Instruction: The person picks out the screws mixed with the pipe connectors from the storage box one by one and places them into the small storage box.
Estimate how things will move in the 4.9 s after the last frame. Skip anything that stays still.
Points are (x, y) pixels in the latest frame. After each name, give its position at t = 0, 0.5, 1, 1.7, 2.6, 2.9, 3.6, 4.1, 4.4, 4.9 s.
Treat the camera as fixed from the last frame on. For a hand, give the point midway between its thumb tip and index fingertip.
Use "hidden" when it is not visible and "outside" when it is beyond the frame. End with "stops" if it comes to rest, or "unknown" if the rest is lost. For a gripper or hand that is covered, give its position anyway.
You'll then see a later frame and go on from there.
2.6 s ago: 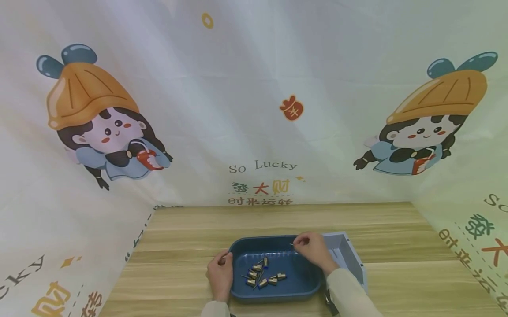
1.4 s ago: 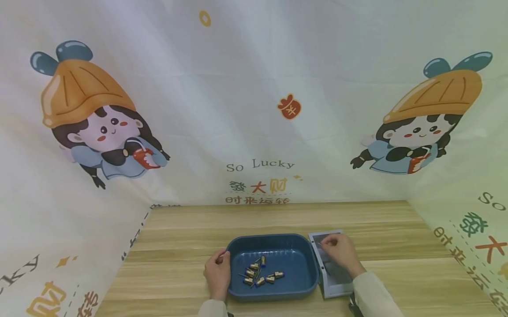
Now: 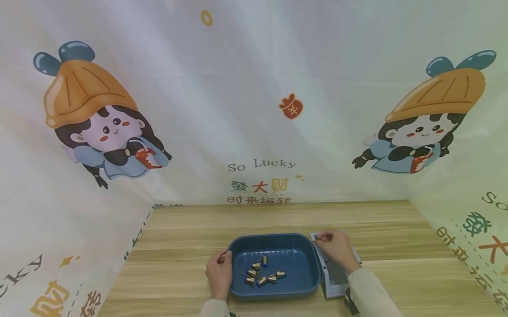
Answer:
right hand: (307, 234) (292, 235) (278, 240) (265, 243) (260, 247) (258, 249) (254, 250) (254, 247) (251, 247) (249, 250)

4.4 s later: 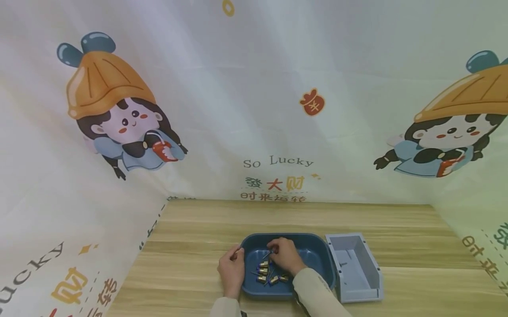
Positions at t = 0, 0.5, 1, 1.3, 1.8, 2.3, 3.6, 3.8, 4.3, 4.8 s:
thin dark screw: (266, 257) (266, 257) hidden hidden hidden hidden (269, 253) (270, 251) (277, 247) (290, 242)
right hand: (263, 245) (261, 248) (263, 254) (263, 254) (264, 253) (263, 255) (264, 248) (264, 246) (270, 242) (286, 238)

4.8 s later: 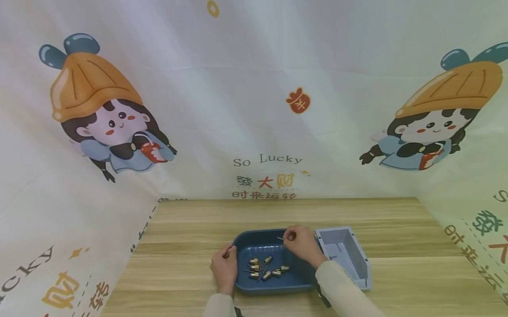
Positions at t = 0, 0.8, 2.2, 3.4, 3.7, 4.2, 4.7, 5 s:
thin dark screw: (281, 239) (315, 237) (331, 245) (335, 263) (336, 268) stops
right hand: (277, 235) (309, 235) (320, 237) (282, 237) (273, 242) (265, 253) (260, 258) (260, 256)

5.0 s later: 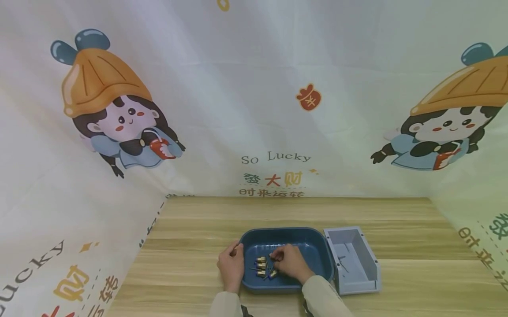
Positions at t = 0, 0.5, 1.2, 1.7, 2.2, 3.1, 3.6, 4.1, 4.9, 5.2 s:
thin dark screw: hidden hidden hidden (272, 262) (270, 258) (274, 251) (284, 243) (311, 238) (338, 243) (338, 245)
right hand: (266, 254) (267, 256) (268, 256) (269, 258) (268, 254) (269, 242) (280, 239) (305, 235) (330, 239) (328, 239)

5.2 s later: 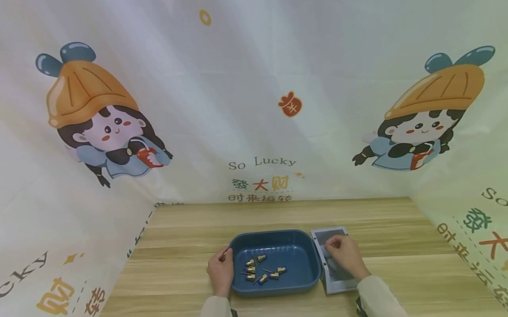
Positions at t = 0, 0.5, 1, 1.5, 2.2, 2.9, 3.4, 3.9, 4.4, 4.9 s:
thin dark screw: (325, 246) (332, 273) stops
right hand: (316, 240) (306, 232) (290, 235) (276, 242) (262, 253) (257, 258) (260, 260) (262, 261) (262, 261) (259, 254)

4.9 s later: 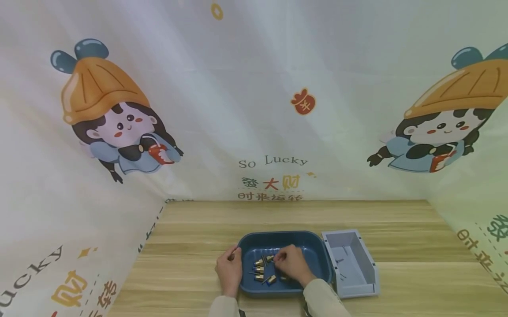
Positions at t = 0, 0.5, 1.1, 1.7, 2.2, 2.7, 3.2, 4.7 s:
thin dark screw: (274, 262) (278, 254) (290, 248) (305, 245) (317, 243) (331, 244) (335, 250) hidden
right hand: (268, 254) (270, 248) (283, 242) (298, 240) (310, 238) (322, 238) (326, 241) (325, 237)

